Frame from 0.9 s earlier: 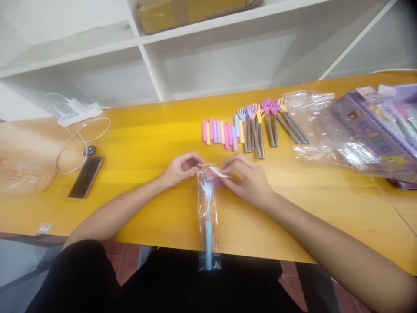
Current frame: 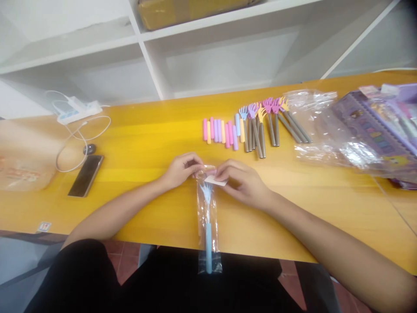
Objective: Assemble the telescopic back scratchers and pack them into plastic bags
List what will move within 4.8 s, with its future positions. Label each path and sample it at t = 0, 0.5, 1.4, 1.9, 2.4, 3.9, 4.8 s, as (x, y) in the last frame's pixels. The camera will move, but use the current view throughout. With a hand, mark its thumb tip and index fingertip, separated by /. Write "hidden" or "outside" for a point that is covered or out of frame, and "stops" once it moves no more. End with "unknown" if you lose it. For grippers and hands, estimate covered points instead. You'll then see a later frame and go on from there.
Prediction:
small pink label card: (216, 181) (211, 181) (214, 162) (224, 156) (216, 160) (213, 171) (213, 174)
left hand: (204, 166)/(201, 168) (198, 157)/(195, 163) (207, 170)/(207, 170) (206, 166)/(204, 159) (200, 164)/(210, 161) (195, 162)/(214, 157) (211, 174)/(214, 166)
right hand: (219, 181)/(219, 183) (216, 182)/(207, 179) (222, 166)/(218, 170) (230, 162)/(228, 153) (227, 163)/(226, 163) (226, 169)/(214, 166) (225, 171)/(215, 168)

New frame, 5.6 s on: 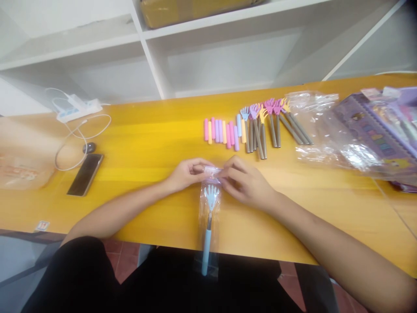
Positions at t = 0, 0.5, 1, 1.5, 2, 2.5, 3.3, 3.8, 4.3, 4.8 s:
blue back scratcher in clear plastic bag: (209, 224) (208, 224) (207, 224) (210, 224) (212, 223) (209, 219) (410, 123) outside outside outside
left hand: (211, 176)/(213, 167) (213, 179)/(209, 172) (213, 179)/(208, 169) (211, 179)/(209, 170) (209, 178)/(212, 169) (207, 171)/(203, 164) (198, 163)/(204, 168) (203, 167)/(205, 171) (204, 165)/(201, 170) (198, 134)/(200, 132)
right hand: (224, 180)/(218, 179) (213, 178)/(215, 170) (213, 178)/(212, 172) (216, 178)/(213, 172) (219, 179)/(215, 169) (204, 219)/(207, 206) outside outside (358, 110)/(351, 113) (275, 127)/(281, 132)

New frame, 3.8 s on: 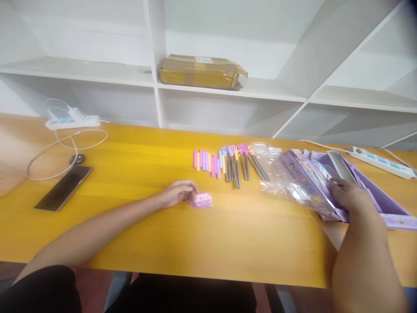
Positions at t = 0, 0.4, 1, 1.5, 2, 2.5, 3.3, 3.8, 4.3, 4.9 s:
blue back scratcher in clear plastic bag: (325, 175) (328, 178) (332, 183) stops
pink handle grip: (195, 159) (195, 159) (195, 159) (192, 157) (191, 171) (196, 188) (194, 190) (193, 191) (192, 191) (191, 188)
telescopic metal rod with pink claw: (246, 164) (246, 164) (246, 164) (261, 160) (253, 169) (253, 183) (247, 185) (245, 187) (245, 186) (235, 186)
left hand: (195, 189)/(196, 193) (196, 188)/(192, 193) (191, 162)/(192, 160) (193, 157)/(190, 155) (187, 174)/(189, 172) (195, 186)/(195, 187) (195, 187)/(195, 189) (195, 190)/(194, 189) (199, 194)/(194, 188) (198, 189)/(189, 188)
right hand: (331, 182)/(331, 186) (293, 162)/(291, 163) (247, 165)/(252, 169) (252, 165)/(255, 171) (238, 167)/(238, 175) (243, 177)/(236, 184) (240, 179)/(230, 187) (237, 181)/(226, 188) (235, 182)/(221, 186) (254, 170)/(247, 173)

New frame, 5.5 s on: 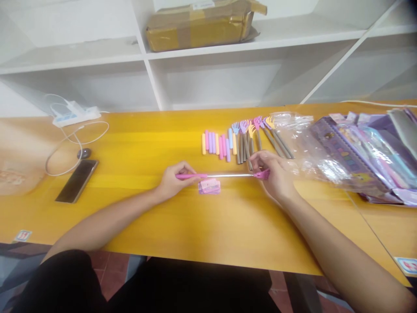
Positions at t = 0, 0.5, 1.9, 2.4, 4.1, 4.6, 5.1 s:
pink handle grip: (192, 177) (192, 181) (191, 169) (193, 132) hidden (82, 93) (90, 97)
telescopic metal rod with pink claw: (237, 176) (235, 180) (231, 169) (219, 128) (267, 74) (275, 76) (269, 83)
left hand: (200, 178)/(192, 176) (200, 184)/(194, 181) (199, 173)/(192, 171) (190, 138)/(195, 139) (82, 97)/(76, 106) (85, 92)/(73, 103) (84, 97)/(79, 107)
right hand: (257, 155)/(251, 162) (253, 161)/(246, 168) (239, 171)/(237, 163) (249, 126)/(235, 125) outside unknown

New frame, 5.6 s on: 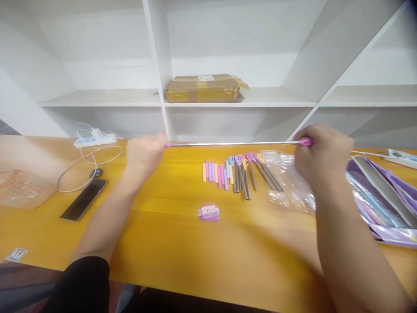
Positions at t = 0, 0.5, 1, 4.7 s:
pink handle grip: (167, 144) (194, 171) (193, 169) (158, 143)
telescopic metal rod with pink claw: (238, 143) (215, 172) (215, 170) (247, 142)
left hand: (161, 139)/(158, 150) (186, 161)/(183, 175) (185, 162)/(182, 172) (155, 135)/(151, 149)
right hand: (301, 143)/(295, 143) (243, 171)/(239, 174) (244, 169)/(240, 174) (322, 141)/(316, 140)

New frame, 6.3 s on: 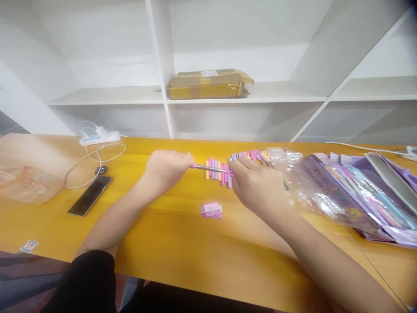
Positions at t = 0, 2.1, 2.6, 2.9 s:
pink handle grip: (192, 165) (107, 129) (113, 130) (118, 131)
telescopic metal rod with pink claw: (214, 170) (257, 132) (259, 131) (262, 131)
left hand: (183, 158)/(179, 167) (110, 119)/(102, 133) (114, 123)/(104, 134) (119, 128)/(111, 138)

